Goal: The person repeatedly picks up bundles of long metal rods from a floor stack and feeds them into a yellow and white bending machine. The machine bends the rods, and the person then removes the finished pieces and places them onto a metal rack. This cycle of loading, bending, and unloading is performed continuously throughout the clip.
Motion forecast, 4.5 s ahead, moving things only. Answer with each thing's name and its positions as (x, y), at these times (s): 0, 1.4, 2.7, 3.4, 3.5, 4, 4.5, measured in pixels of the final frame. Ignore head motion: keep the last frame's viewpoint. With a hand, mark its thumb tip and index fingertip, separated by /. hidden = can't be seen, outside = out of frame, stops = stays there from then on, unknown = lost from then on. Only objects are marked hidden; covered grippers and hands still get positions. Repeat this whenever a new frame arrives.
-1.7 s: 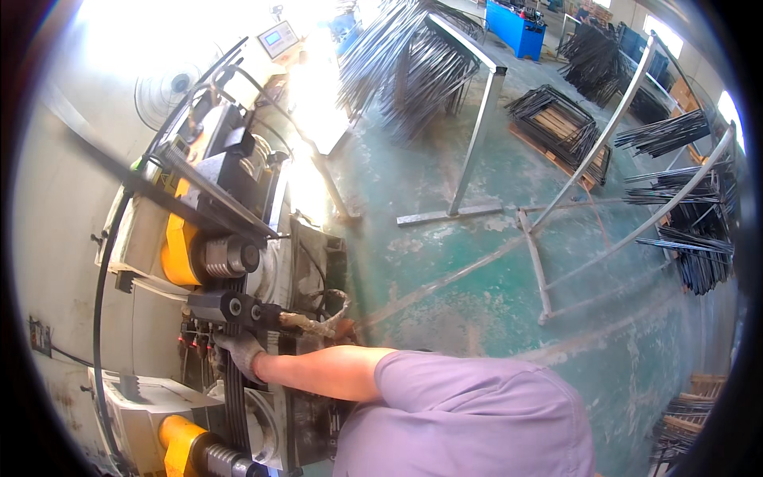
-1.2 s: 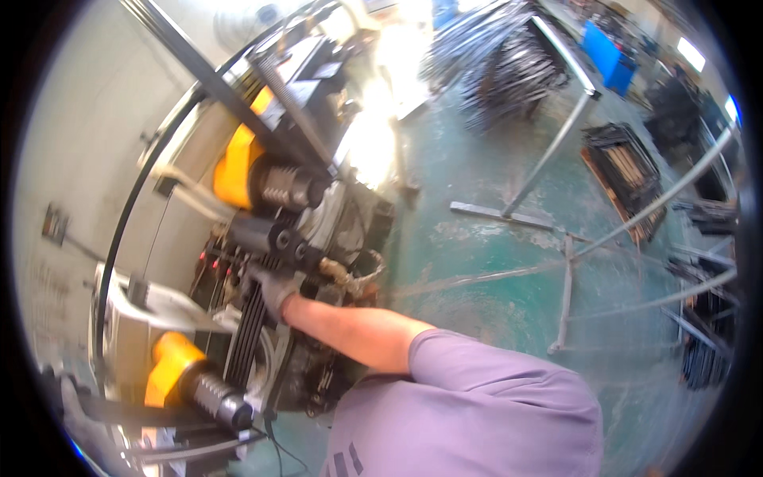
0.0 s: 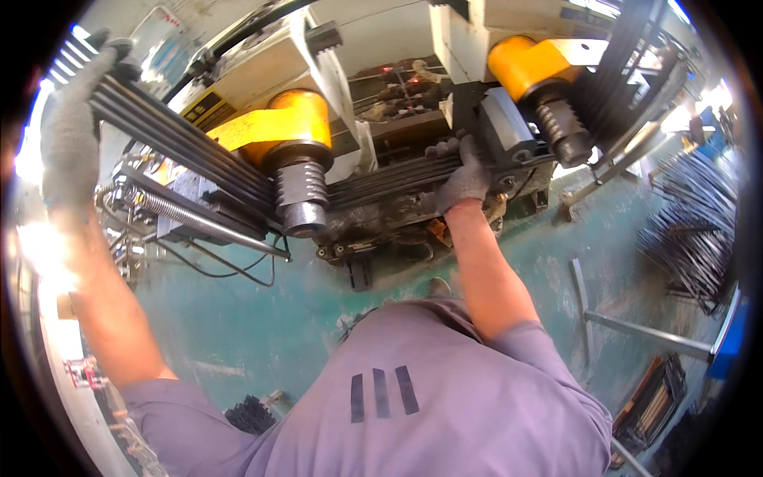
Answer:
bundle of dark metal rods: (399, 180) (368, 241) (314, 429) outside outside outside outside
left hand: (112, 48)/(129, 45) (146, 109)/(163, 81) outside outside outside outside outside
right hand: (467, 135)/(460, 138) (462, 145)/(447, 148) outside unknown

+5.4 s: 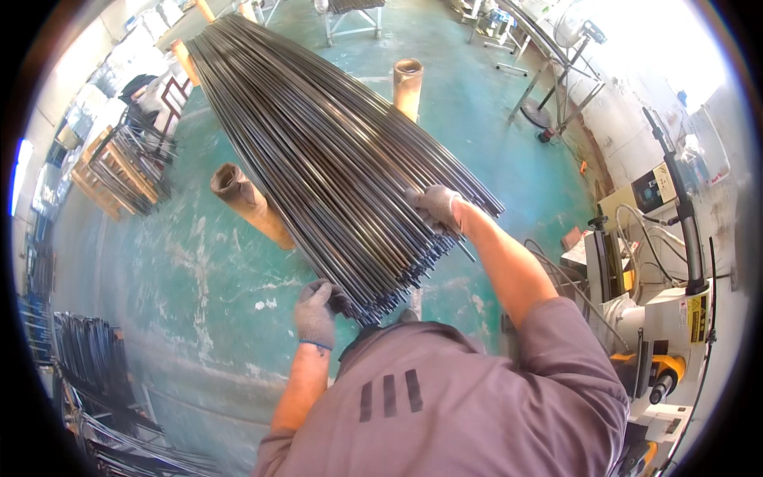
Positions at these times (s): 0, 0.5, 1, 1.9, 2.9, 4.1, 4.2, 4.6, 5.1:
bundle of dark metal rods: (352, 161) (370, 217) (467, 335) (618, 381) (622, 413) (624, 408) (623, 407) (618, 413) (620, 415)
left hand: (325, 284)/(327, 280) (354, 190)/(370, 196) (434, 225)/(436, 232) (631, 227)/(630, 229) (630, 256)/(630, 264) (640, 291)/(638, 298) (639, 287)/(636, 293) (630, 255)/(629, 260) (632, 255)/(630, 262)
right hand: (407, 198)/(421, 217) (506, 418)/(520, 416) (522, 432)/(523, 434) (597, 448)/(595, 442) (619, 431)/(613, 431) (624, 418)/(616, 419) (623, 419)/(616, 420) (620, 430)/(616, 429) (621, 434)/(616, 431)

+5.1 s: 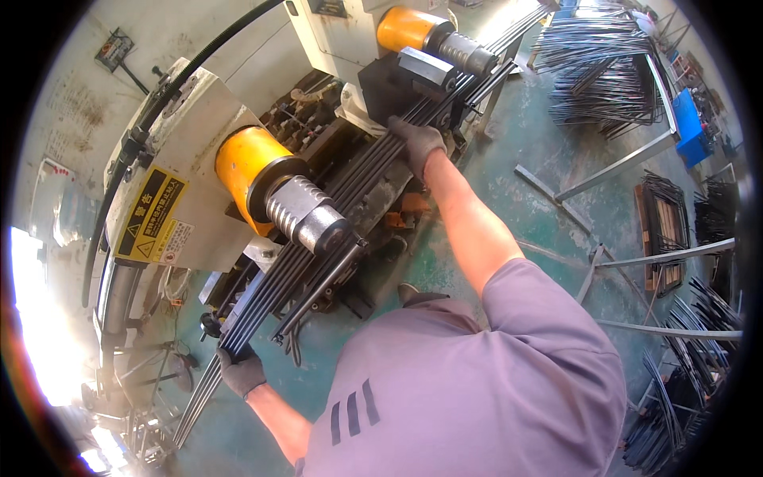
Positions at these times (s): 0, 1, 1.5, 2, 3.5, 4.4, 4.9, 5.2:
bundle of dark metal rods: (376, 161) (323, 232) (328, 235) (354, 225) (380, 159) (357, 163) (363, 162) (360, 168)
left hand: (216, 348)/(220, 334) (208, 415)/(210, 399) (187, 437)/(186, 431) (183, 437)/(184, 430) (309, 309)/(303, 302) (217, 364)/(204, 355) (105, 351)/(100, 342) unknown
right hand: (397, 118)/(397, 126) (432, 93)/(420, 105) (501, 274)/(496, 253) (488, 259)/(489, 263) (436, 190)/(434, 192) (386, 104)/(382, 113) (384, 107)/(376, 113) (384, 108)/(380, 118)

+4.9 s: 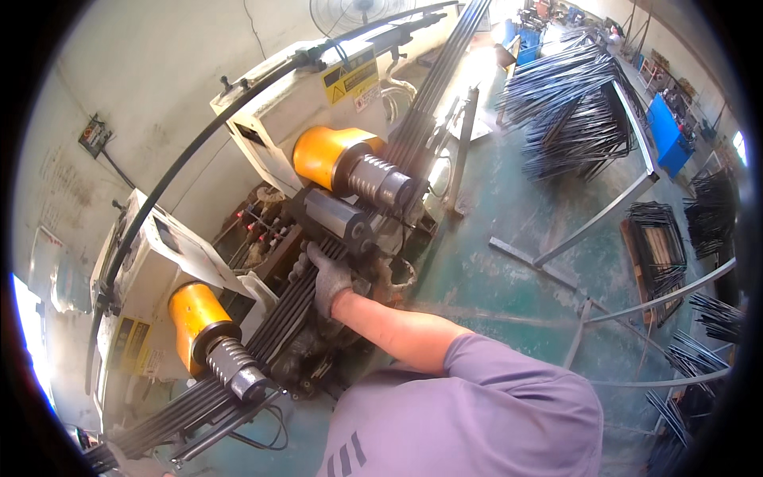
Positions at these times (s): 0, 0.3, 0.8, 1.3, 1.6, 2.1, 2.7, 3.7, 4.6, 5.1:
bundle of dark metal rods: (296, 301) (293, 307) (289, 309) (253, 355) (262, 350) (264, 351) (279, 347) (283, 334) (422, 442) outside
right hand: (310, 243)/(305, 248) (311, 243)/(308, 254) (315, 241)/(309, 247) (323, 232)/(319, 248) (329, 222)/(320, 228) (328, 223)/(317, 229) (339, 225)/(326, 234) (325, 264)/(315, 266) (343, 301)/(347, 319) outside

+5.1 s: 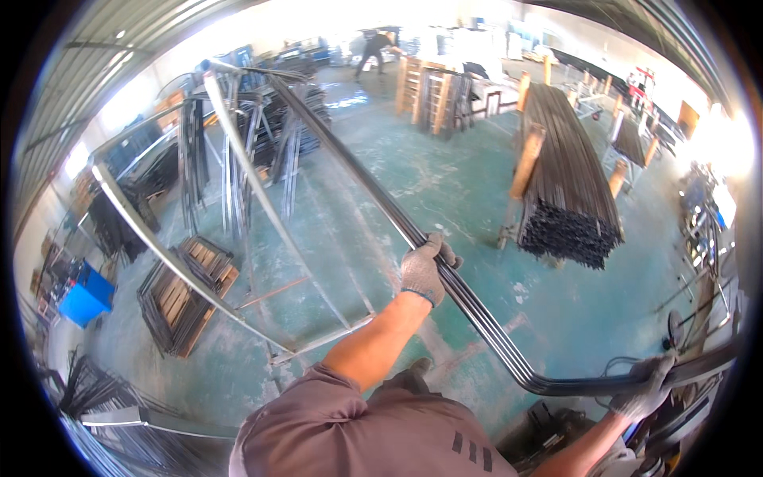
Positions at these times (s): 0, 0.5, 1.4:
bundle of dark metal rods: (596, 385) (499, 197) (334, 124)
left hand: (436, 234)/(439, 239) (326, 211)/(326, 209) (417, 240)/(419, 246)
right hand: (669, 358)/(660, 358) (442, 39)/(461, 39) (577, 220)/(593, 220)

